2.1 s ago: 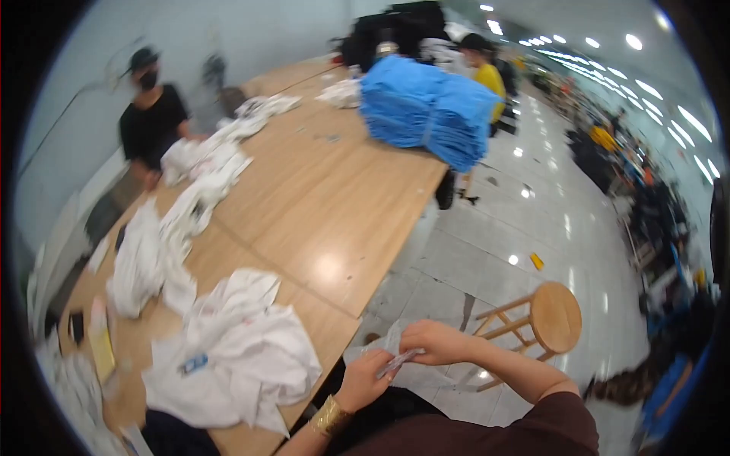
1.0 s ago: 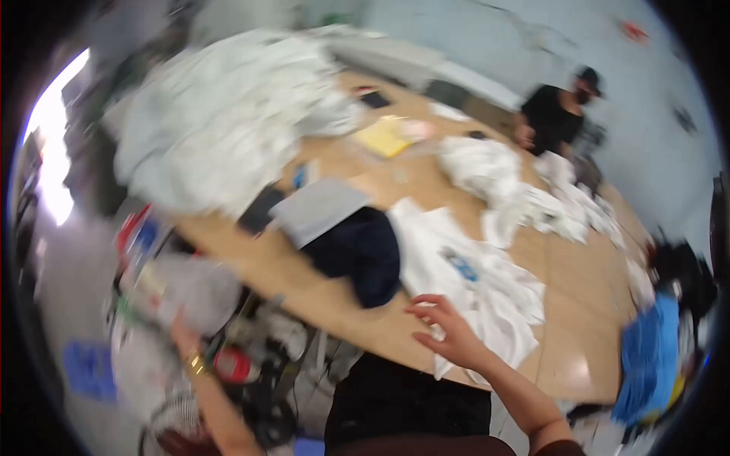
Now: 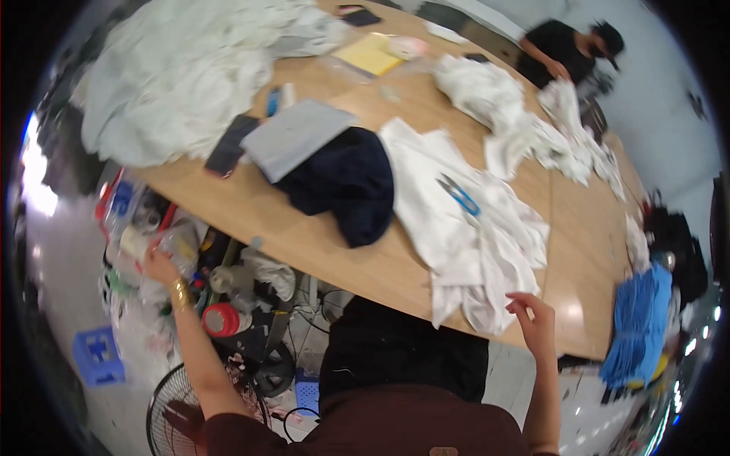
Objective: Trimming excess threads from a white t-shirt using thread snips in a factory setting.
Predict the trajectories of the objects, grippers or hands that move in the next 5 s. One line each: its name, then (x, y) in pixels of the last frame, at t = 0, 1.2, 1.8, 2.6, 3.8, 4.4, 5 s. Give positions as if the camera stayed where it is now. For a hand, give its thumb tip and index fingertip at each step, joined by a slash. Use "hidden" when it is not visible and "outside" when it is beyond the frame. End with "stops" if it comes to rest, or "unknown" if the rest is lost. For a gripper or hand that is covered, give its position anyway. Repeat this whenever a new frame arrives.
clear plastic bag: (175, 251) (162, 276) (162, 276) hidden hidden hidden hidden
navy cloth with grey sheet: (327, 169) (336, 153) (95, 200) (164, 262) (205, 272) stops
blue thread snips: (460, 196) (458, 193) (460, 194) (497, 211) (527, 310) (565, 326) (543, 344)
white t-shirt with red print: (470, 228) (470, 228) (470, 228) (470, 228) (470, 228) (487, 252) (523, 265)
left hand: (152, 244)/(152, 240) (304, 142)/(297, 126) unknown
right hand: (518, 307)/(513, 297) (464, 208)/(469, 192) (468, 209)/(469, 191) (508, 223)/(507, 216) (522, 301)/(528, 292) (556, 318)/(559, 316) (543, 331)/(552, 325)

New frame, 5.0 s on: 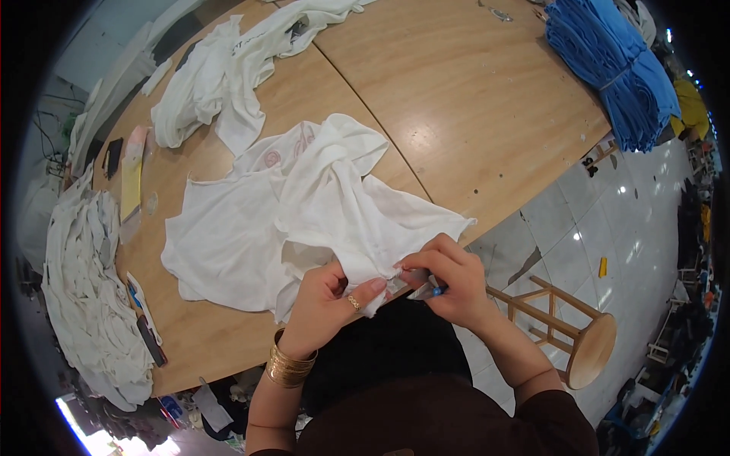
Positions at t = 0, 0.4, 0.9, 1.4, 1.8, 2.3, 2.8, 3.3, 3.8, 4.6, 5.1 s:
blue thread snips: (427, 290) (433, 282) (432, 294) (393, 302) (392, 300) (390, 300) (392, 289) (391, 301) stops
left hand: (378, 280)/(381, 271) (368, 296)/(373, 267) (368, 303)/(368, 263) (369, 307)/(371, 271) (370, 306)/(373, 274) (370, 306)/(370, 272) (367, 311)/(372, 278) (365, 313)/(372, 277) (364, 311)/(373, 278) (353, 321)/(376, 264) (353, 324)/(372, 261)
right hand: (411, 273)/(409, 262) (408, 270)/(410, 263) (420, 301)/(419, 273) (404, 302)/(398, 319) (402, 303)/(400, 316) (401, 302)/(399, 319) (400, 296)/(402, 317) (399, 304)/(401, 322) (397, 304)/(399, 325) (400, 301)/(402, 327) (394, 302)/(398, 328)

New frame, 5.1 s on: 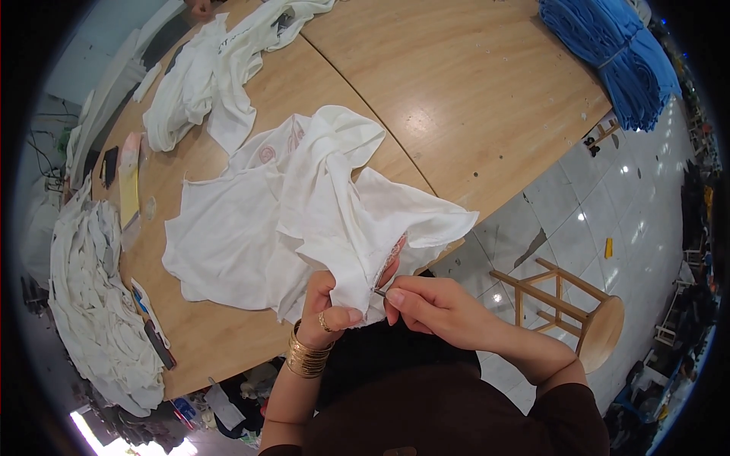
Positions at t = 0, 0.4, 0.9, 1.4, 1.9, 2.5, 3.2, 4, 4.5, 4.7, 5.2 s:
blue thread snips: (384, 293) (381, 291) (440, 271) (417, 271) (419, 265) (458, 277) (465, 280) (438, 297) (454, 251) (441, 287) (398, 305)
left hand: (352, 318)/(370, 252) (357, 318)/(382, 253) (353, 314)/(382, 244) (367, 286)/(388, 271) (369, 275)/(383, 262) (370, 264)/(364, 234) (400, 299)/(407, 285) (388, 307)/(395, 286) (372, 319)/(391, 257) (372, 317)/(389, 263) (374, 314)/(393, 272)
right hand: (392, 295)/(398, 320) (387, 292)/(394, 321) (405, 279)/(408, 281) (411, 267)/(403, 249) (409, 271)/(403, 250) (447, 272)/(436, 256) (444, 272)/(439, 261) (419, 324)/(422, 270) (430, 258)/(436, 229) (436, 297)/(429, 265) (413, 301)/(408, 329)

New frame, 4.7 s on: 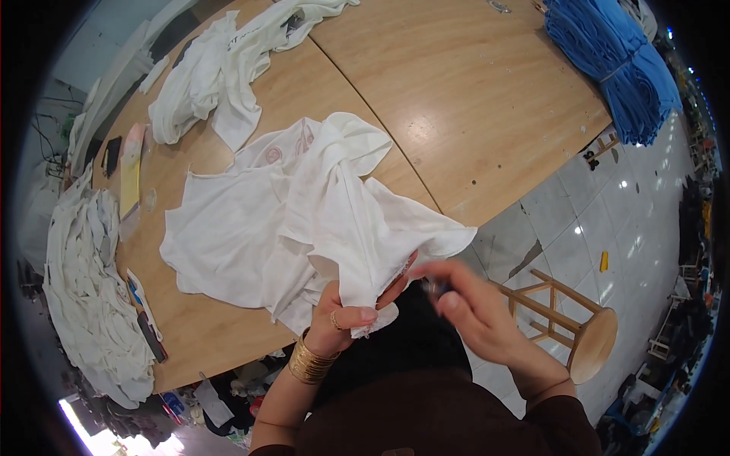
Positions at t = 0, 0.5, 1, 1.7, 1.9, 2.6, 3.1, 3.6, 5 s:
blue thread snips: (437, 288) (394, 305) (396, 304) (404, 294) (399, 304) (436, 272) (436, 268) (435, 265) (396, 306)
left hand: (368, 316)/(386, 264) (370, 313)/(390, 273) (376, 316)/(378, 259) (371, 315)/(394, 279) (373, 311)/(386, 289) (380, 317)/(388, 303) (388, 297)/(391, 282) (375, 301)/(387, 284) (369, 305)/(382, 292)
right hand: (431, 298)/(426, 267) (409, 301)/(403, 329) (404, 303)/(401, 323) (411, 295)/(411, 315) (409, 305)/(409, 320) (411, 278)/(416, 280) (403, 274)/(417, 278) (408, 269)/(419, 268) (406, 309)/(399, 318)

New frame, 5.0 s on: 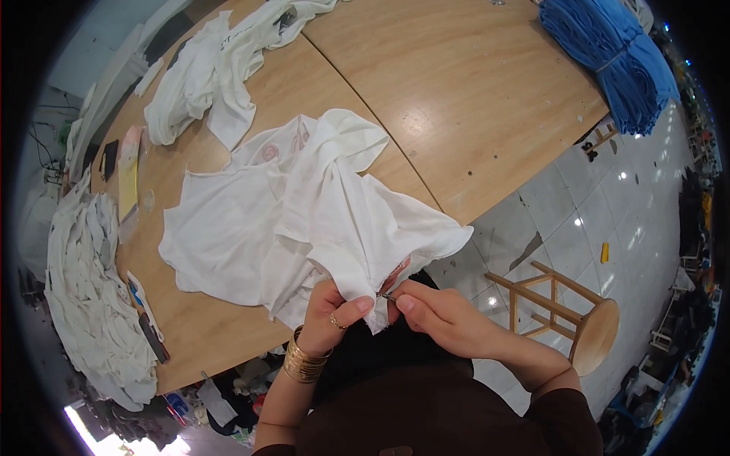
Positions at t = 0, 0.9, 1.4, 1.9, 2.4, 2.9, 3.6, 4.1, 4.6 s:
left hand: (367, 298)/(379, 285) (368, 307)/(380, 285) (370, 309)/(380, 284) (366, 309)/(380, 281) (369, 315)/(381, 265) (367, 316)/(374, 260) (368, 318)/(377, 252) (367, 317)/(374, 253) (371, 313)/(373, 263)

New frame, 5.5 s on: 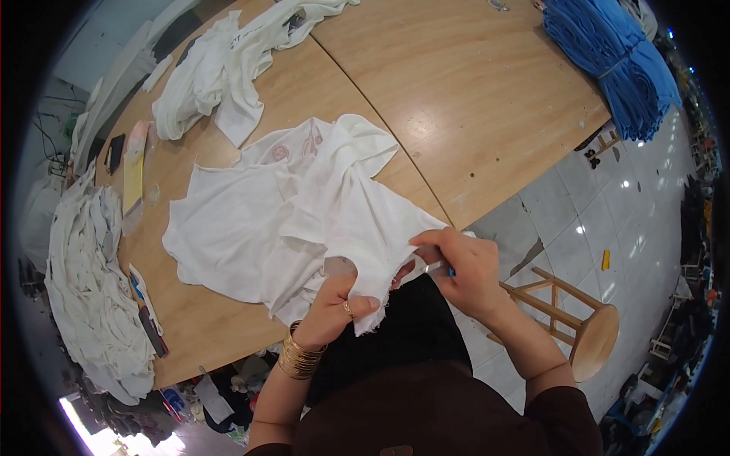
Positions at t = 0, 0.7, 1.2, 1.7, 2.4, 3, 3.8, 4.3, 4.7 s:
blue thread snips: (440, 267) (447, 270) (414, 291) (414, 292) (406, 289) (402, 290) stops
left hand: (372, 309)/(384, 276) (373, 277)/(383, 252) (371, 290)/(377, 256) (375, 289)/(381, 267) (375, 300)/(388, 267) (373, 301)/(387, 273) (376, 304)/(383, 285) (373, 311)/(385, 285) (373, 312)/(386, 279)
right hand: (440, 258)/(420, 240) (430, 273)/(423, 244) (415, 303)/(417, 295) (412, 300)/(411, 296) (417, 284)/(423, 314) (408, 290)/(419, 313) (410, 296)/(418, 312) stops

